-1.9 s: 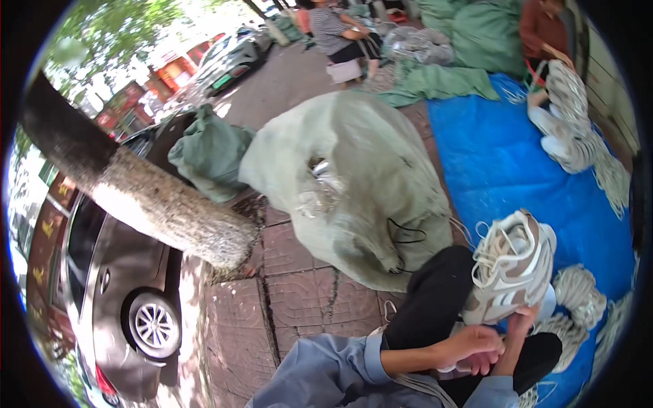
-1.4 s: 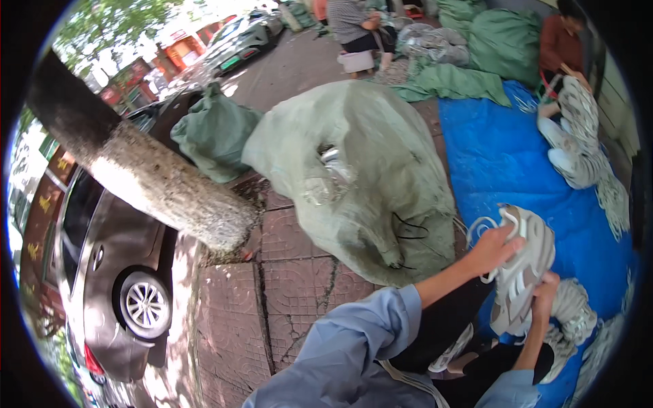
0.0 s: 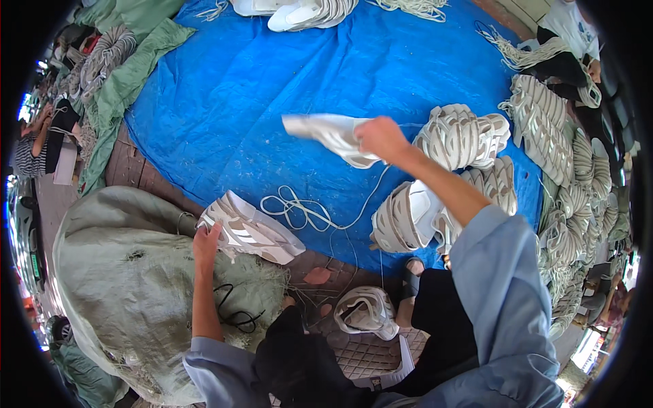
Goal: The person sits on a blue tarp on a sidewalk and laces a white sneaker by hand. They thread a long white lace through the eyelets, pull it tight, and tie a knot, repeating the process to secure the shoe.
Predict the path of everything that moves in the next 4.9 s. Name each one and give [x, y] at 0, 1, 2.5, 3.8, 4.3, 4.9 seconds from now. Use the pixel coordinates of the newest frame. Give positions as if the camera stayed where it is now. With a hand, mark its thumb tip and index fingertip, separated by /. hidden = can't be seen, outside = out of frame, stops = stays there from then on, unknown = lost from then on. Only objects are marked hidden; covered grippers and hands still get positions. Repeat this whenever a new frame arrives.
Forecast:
white and beige sneaker upper: [332, 138] hidden outside outside stops
long white shoelace: hidden hidden [410, 402] [382, 302] outside [408, 384]
nested stack of sneaker uppers: [250, 228] [244, 276] stops

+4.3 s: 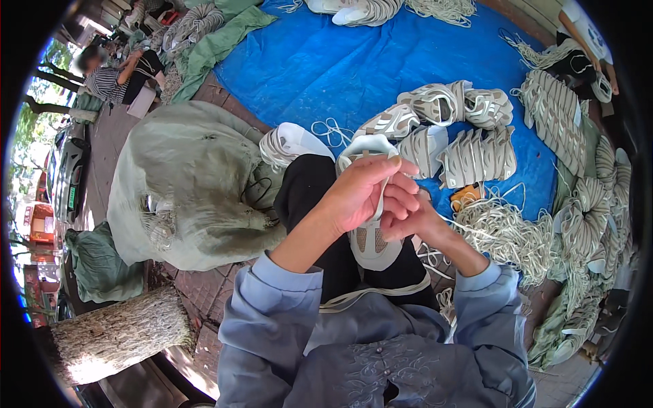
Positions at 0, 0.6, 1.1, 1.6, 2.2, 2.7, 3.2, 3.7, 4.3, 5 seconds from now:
long white shoelace: [382, 199] [383, 201] [380, 202] [375, 212] [383, 223] [383, 223] [384, 222] [381, 225] [374, 222] [374, 223]
left hand: [394, 157]/[414, 170] [390, 163]/[398, 173] [349, 204]/[351, 219] [370, 201]/[385, 203] [381, 273]/[386, 240] [387, 270]/[393, 239] [386, 268]/[392, 240] [384, 270]/[390, 245] stops
right hand: [385, 234]/[378, 222] [405, 215]/[403, 201] [412, 209]/[408, 199] [370, 234]/[372, 231] [398, 223]/[393, 220] [399, 220]/[400, 218] [395, 223]/[396, 219] [391, 222]/[390, 219] [389, 220]/[389, 218] [385, 216]/[383, 213]

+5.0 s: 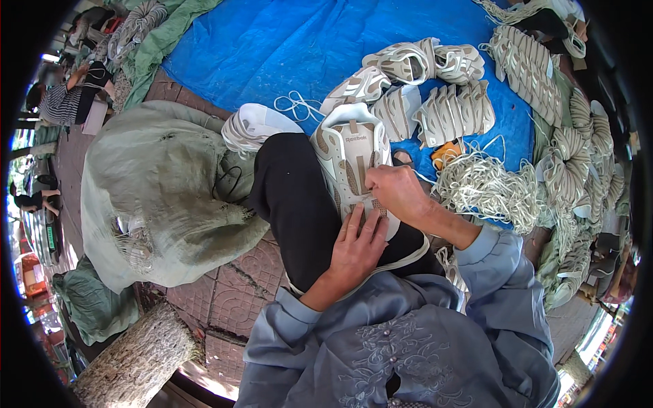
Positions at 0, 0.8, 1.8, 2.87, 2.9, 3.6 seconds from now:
white and beige sneaker upper: [355, 168] [352, 165] [351, 174] [353, 171] [352, 171] [372, 174]
long white shoelace: [365, 197] [379, 169] [376, 169] [369, 185] [369, 185] [337, 187]
left hand: [381, 244]/[385, 220] [367, 194]/[359, 181] [367, 192]/[364, 185] [356, 178]/[355, 174] [350, 178]/[351, 173] [86, 261]/[85, 251]
right hand: [376, 187]/[374, 185] [379, 175]/[379, 174] [374, 177]/[371, 173] [374, 190]/[371, 174] [374, 191]/[370, 175] [456, 162]/[453, 158]

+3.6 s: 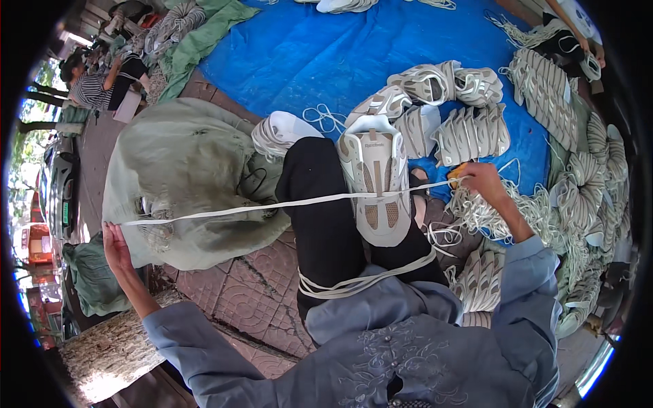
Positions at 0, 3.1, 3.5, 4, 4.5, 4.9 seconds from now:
long white shoelace: [352, 196] [382, 179] [376, 198] [383, 191] [383, 184] [382, 178]
left hand: [105, 230]/[106, 222] [83, 191]/[89, 184] [354, 191]/[357, 189] [362, 209]/[361, 209] [365, 207]/[364, 198] [368, 202]/[366, 182]

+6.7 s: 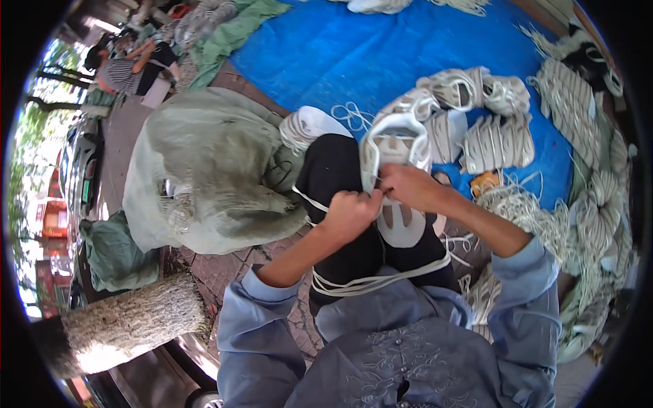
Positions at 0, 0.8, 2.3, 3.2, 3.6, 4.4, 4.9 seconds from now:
white and beige sneaker upper: [397, 175] [398, 182] [400, 185] [386, 185] [384, 188] [384, 183] [384, 182]
long white shoelace: [385, 197] [385, 208] [413, 206] [395, 214] [400, 212] stops
left hand: [372, 203]/[369, 203] [369, 203]/[366, 208] [395, 174]/[394, 150] [405, 176]/[395, 182] [410, 196]/[403, 196] [404, 202]/[404, 195] [409, 199]/[411, 193]
right hand: [388, 196]/[386, 194] [386, 199]/[385, 195] [414, 179]/[415, 175] [410, 232]/[408, 227] [427, 209]/[421, 202] [419, 210]/[420, 210] [414, 205]/[423, 207]

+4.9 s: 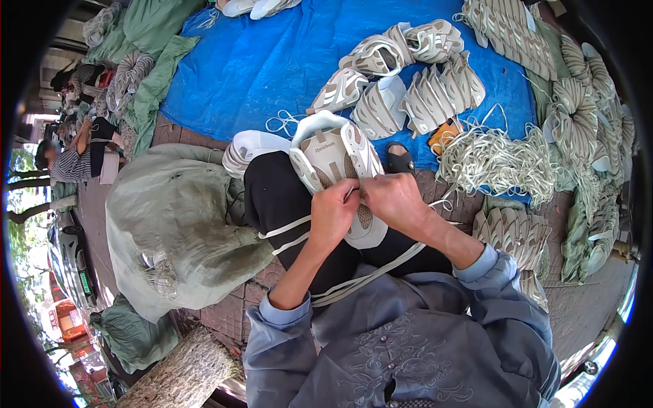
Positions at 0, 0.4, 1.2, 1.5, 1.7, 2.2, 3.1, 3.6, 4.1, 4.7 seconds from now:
long white shoelace: [360, 196] [362, 196] [363, 189] [364, 189] [371, 189] [376, 187] [375, 181] [371, 185] [370, 184] [362, 186]
left hand: [357, 192]/[358, 184] [358, 191]/[360, 185] [356, 185]/[355, 184] [359, 188]/[358, 189] [358, 186]/[355, 186] [361, 183]/[361, 181] [359, 180]/[356, 179] [358, 181]/[356, 177] [364, 179]/[364, 184] [353, 175]/[352, 177]
right hand: [366, 195]/[375, 194] [366, 201]/[371, 197] [374, 188]/[374, 182] [374, 186]/[376, 182] [377, 186]/[374, 183] [378, 186]/[372, 183] [388, 180]/[383, 169] [378, 189]/[375, 176] [377, 186]/[383, 179] [375, 190]/[375, 177]

